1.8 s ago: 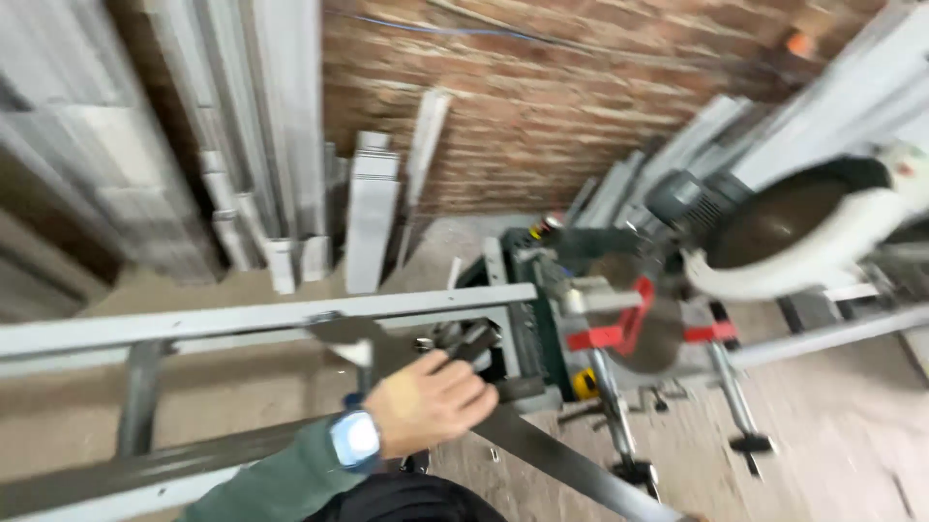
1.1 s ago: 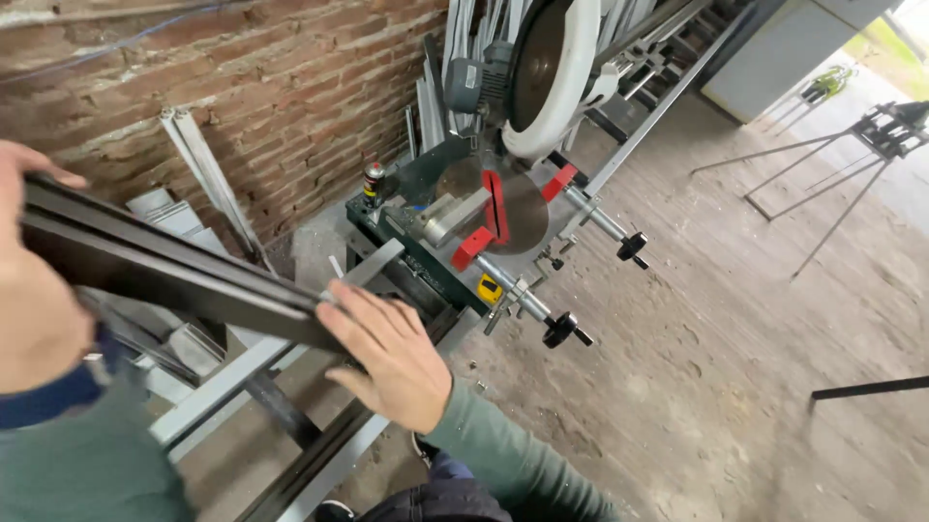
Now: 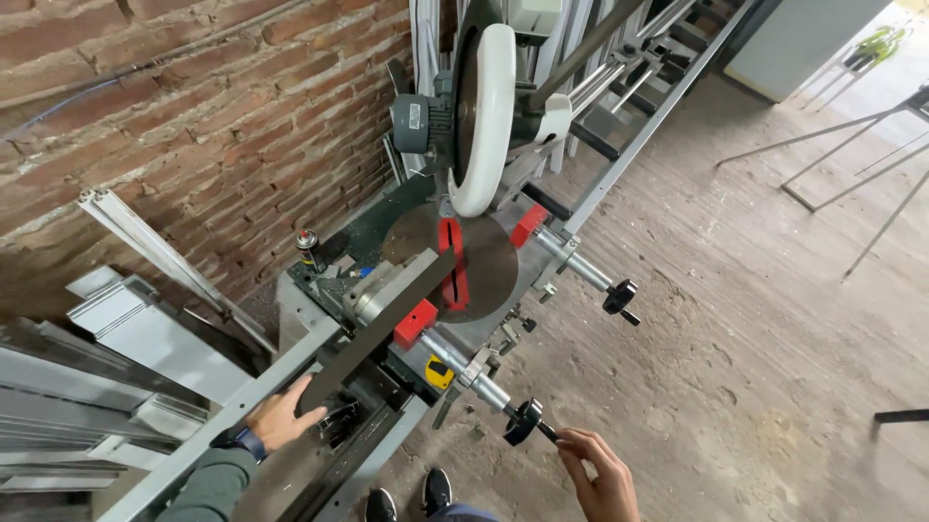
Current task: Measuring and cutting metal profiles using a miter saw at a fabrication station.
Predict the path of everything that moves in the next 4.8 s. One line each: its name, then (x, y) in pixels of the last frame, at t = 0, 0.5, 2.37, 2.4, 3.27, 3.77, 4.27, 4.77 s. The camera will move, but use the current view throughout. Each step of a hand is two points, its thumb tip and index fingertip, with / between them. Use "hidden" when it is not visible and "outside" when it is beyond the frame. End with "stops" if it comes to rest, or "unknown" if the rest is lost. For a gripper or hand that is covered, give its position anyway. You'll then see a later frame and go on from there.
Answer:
dark metal profile: (374, 334) (371, 341) (315, 398) (315, 400) (276, 444) stops
miter saw head with lever: (479, 119) (479, 119) hidden hidden (481, 189) (472, 199) (467, 186) (475, 191)
left hand: (320, 412)/(307, 376) (383, 362)/(358, 331) (390, 339)/(367, 338) stops

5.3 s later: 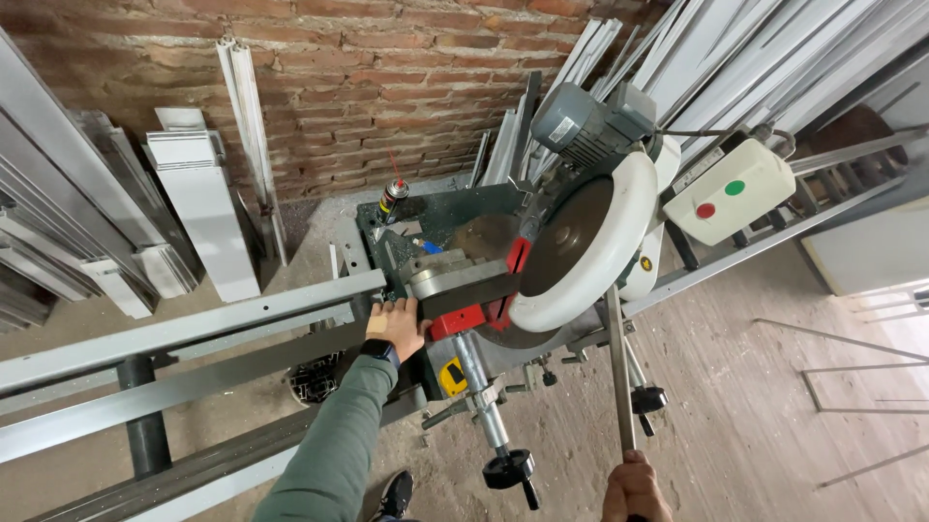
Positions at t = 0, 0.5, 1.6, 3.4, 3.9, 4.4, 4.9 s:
right hand: (619, 472)/(628, 500) (683, 462)/(683, 487) (624, 473)/(631, 498) unknown

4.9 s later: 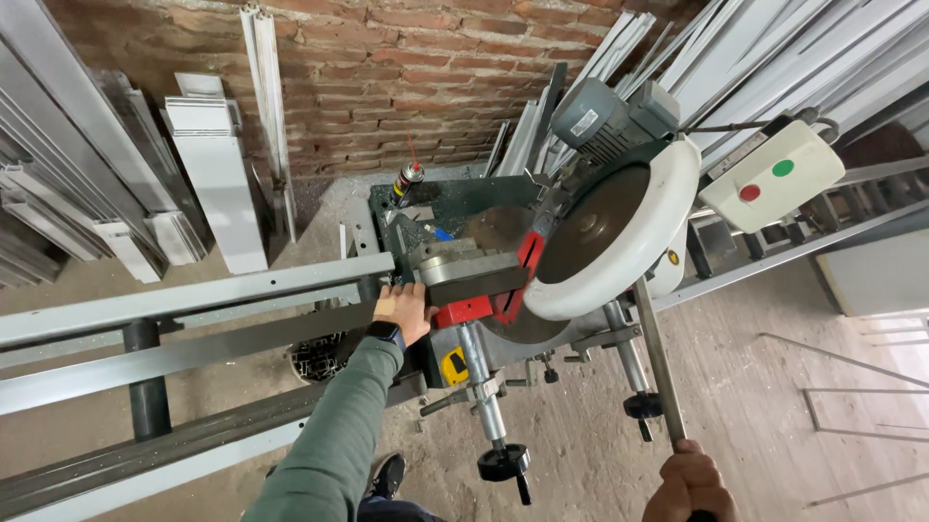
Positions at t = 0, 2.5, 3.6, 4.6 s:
dark metal profile: (276, 335) (273, 334) (270, 326) (271, 313)
miter saw head with lever: (611, 226) (593, 240) (581, 256) (640, 171)
left hand: (433, 310)/(418, 296) (433, 308)/(416, 294) (427, 310)/(411, 290) (412, 314)/(395, 280)
right hand: (679, 467)/(685, 487) (589, 499)/(594, 521) (506, 484)/(509, 499) (685, 329)/(696, 304)

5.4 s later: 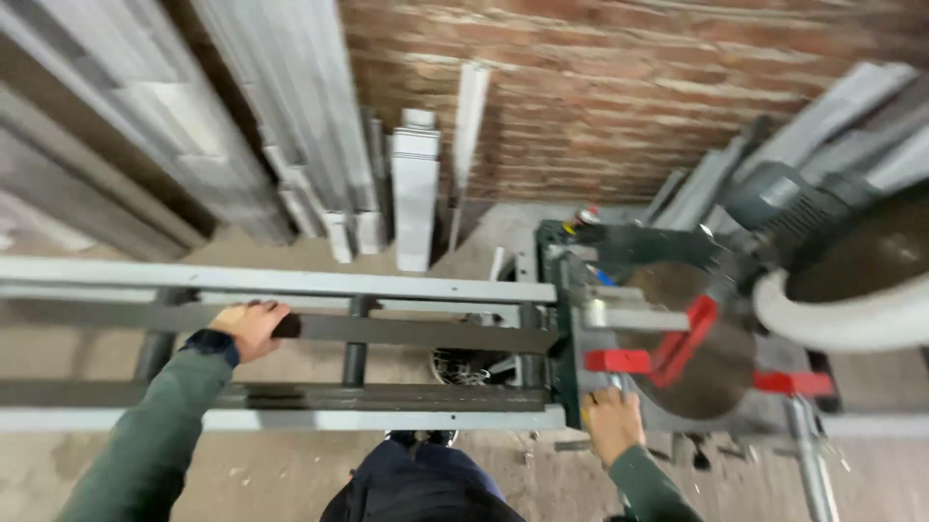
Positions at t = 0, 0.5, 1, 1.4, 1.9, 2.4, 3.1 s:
dark metal profile: (276, 325) (300, 329) (264, 322) (264, 322) (264, 322) (264, 322) (267, 339)
yellow tape measure: (591, 410) (453, 389) (291, 363) (202, 356) (280, 347) (268, 344) (361, 340)
left hand: (278, 344)/(279, 316) (225, 346)/(230, 321) (246, 373)/(255, 351) (40, 365)/(45, 351) outside outside (160, 346)/(189, 323)

